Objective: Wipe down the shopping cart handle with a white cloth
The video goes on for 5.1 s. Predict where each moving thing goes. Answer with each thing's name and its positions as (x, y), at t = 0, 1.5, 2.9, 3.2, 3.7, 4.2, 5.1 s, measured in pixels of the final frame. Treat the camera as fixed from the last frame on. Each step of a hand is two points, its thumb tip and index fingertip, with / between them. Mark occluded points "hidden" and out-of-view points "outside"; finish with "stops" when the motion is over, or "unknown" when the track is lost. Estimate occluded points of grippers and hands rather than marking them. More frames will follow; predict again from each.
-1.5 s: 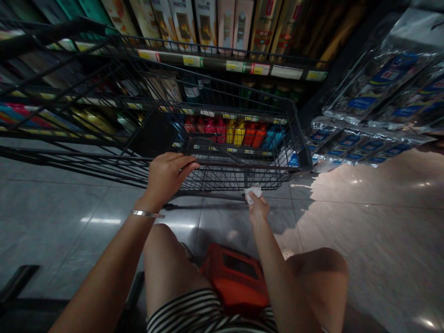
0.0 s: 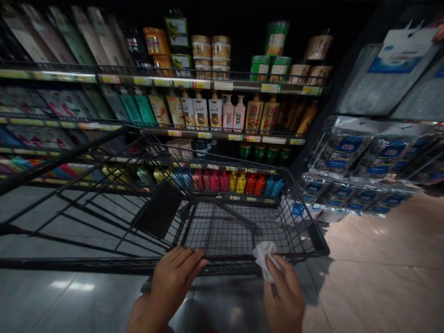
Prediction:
white cloth: (266, 257) (242, 275) (241, 273) (259, 276) (272, 261) (303, 263) (302, 253)
black wire shopping cart: (186, 205) (167, 213) (178, 210) (182, 208) (189, 203) (196, 201) (213, 207)
left hand: (203, 258)/(205, 255) (207, 263)/(207, 261) (208, 259)/(206, 257) (205, 257)/(205, 255) (201, 246)/(202, 244) (202, 243)/(206, 229) (250, 256)/(258, 242)
right hand: (268, 272)/(262, 260) (247, 279)/(241, 273) (248, 278)/(239, 273) (268, 282)/(258, 276) (276, 264)/(270, 259) (302, 268)/(300, 263) (311, 268)/(304, 245)

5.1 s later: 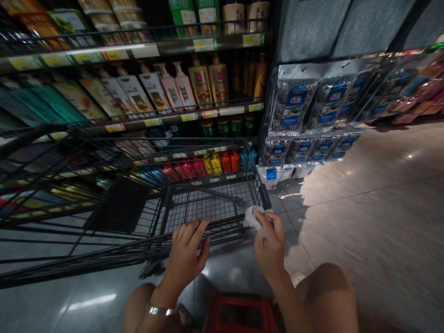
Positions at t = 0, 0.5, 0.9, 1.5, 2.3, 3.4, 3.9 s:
white cloth: (254, 218) (268, 228) (263, 207) (255, 212) (256, 218) (245, 227) (268, 192)
left hand: (205, 237)/(211, 221) (200, 256)/(206, 236) (187, 267)/(196, 243) (178, 249)/(183, 240) (225, 249)/(226, 243) (220, 257)/(220, 255) (218, 257)/(218, 257)
right hand: (264, 228)/(254, 210) (286, 242)/(263, 221) (277, 216)/(256, 201) (268, 228)/(251, 210) (255, 227)/(251, 218) (250, 243)/(244, 225) (272, 207)/(270, 192)

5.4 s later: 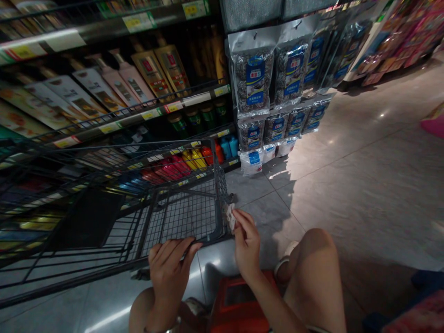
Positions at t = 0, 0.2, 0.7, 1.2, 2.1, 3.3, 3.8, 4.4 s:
white cloth: (231, 216) (225, 212) (226, 220) (230, 205) (228, 203) (212, 198) (206, 198) (197, 202)
black wire shopping cart: (125, 215) (128, 214) (120, 218) (107, 218) (88, 216) (68, 223) (66, 222) (63, 228)
left hand: (198, 243)/(195, 243) (198, 241)/(195, 240) (204, 224)/(199, 222) (208, 203)/(204, 202) (165, 207)/(163, 204) (170, 204)/(168, 198) (134, 218)/(130, 228) (143, 213)/(138, 223)
right hand: (237, 224)/(231, 212) (228, 226)/(220, 215) (230, 224)/(226, 215) (232, 213)/(225, 204) (227, 203)/(223, 199) (212, 203)/(211, 196) (207, 202)/(203, 200) (199, 208)/(194, 203)

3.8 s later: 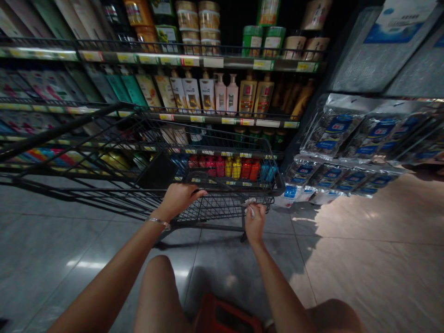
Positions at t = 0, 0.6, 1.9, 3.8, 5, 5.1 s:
white cloth: (250, 205) (245, 205) (244, 211) (237, 207) (239, 213) (239, 214)
black wire shopping cart: (170, 172) (167, 174) (172, 178) (175, 177) (172, 182) (173, 180)
left hand: (206, 192)/(193, 197) (213, 192)/(200, 197) (225, 193)/(212, 197) (198, 196)/(192, 196) (203, 199)/(197, 199) (202, 199)/(197, 199)
right hand: (251, 209)/(247, 205) (245, 211)/(242, 204) (246, 215)/(240, 213) (235, 206)/(240, 205) unknown

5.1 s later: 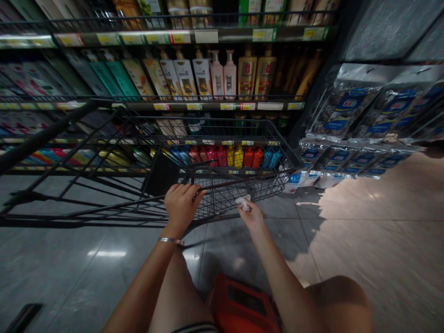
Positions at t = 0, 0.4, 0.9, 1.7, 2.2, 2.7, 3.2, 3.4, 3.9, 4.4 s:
white cloth: (243, 202) (255, 208) (250, 200) (262, 206) (262, 203) (268, 209) (265, 208) (268, 204) (272, 209) (275, 202)
left hand: (205, 190)/(200, 190) (206, 190)/(200, 191) (206, 190)/(200, 190) (203, 192)/(198, 193) (201, 197)/(196, 198) (198, 201)/(193, 202) stops
right hand: (244, 199)/(248, 198) (257, 199)/(254, 200) (249, 196)/(250, 197) (259, 202)/(264, 204) (260, 199)/(263, 200) (265, 205)/(270, 207) (262, 202)/(267, 203) (267, 199)/(271, 200) (270, 203)/(275, 205) (272, 197)/(277, 197)

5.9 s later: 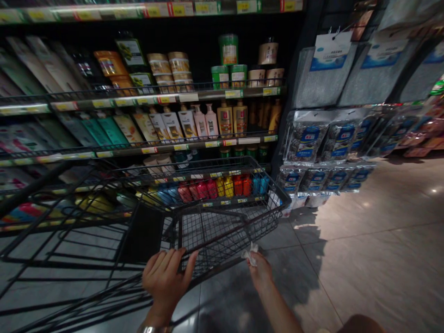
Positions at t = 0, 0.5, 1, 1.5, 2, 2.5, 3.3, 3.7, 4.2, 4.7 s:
white cloth: (253, 254) (239, 250) (234, 248) (228, 261) (219, 257) (231, 262) (222, 260) (224, 256) (219, 244) (228, 258)
black wire shopping cart: (163, 231) (162, 231) (159, 234) (159, 239) (159, 237) (157, 238) (154, 237) (154, 235) (160, 231) (159, 232)
left hand: (194, 250)/(186, 253) (195, 252)/(188, 253) (195, 251)/(186, 256) (196, 259)/(189, 261) (194, 256)/(189, 257) (194, 257)/(191, 257) (197, 252)/(193, 254) (206, 242)/(201, 244) (211, 232)/(207, 233) (190, 246)/(184, 238)
right hand: (249, 251)/(253, 251) (237, 246)/(242, 247) (235, 247)/(239, 246) (224, 259)/(231, 260) (217, 253)/(222, 255) (231, 261)/(234, 259) (223, 261)/(225, 258) (221, 256)/(225, 253) (216, 246)/(220, 244) (226, 258)/(231, 255)

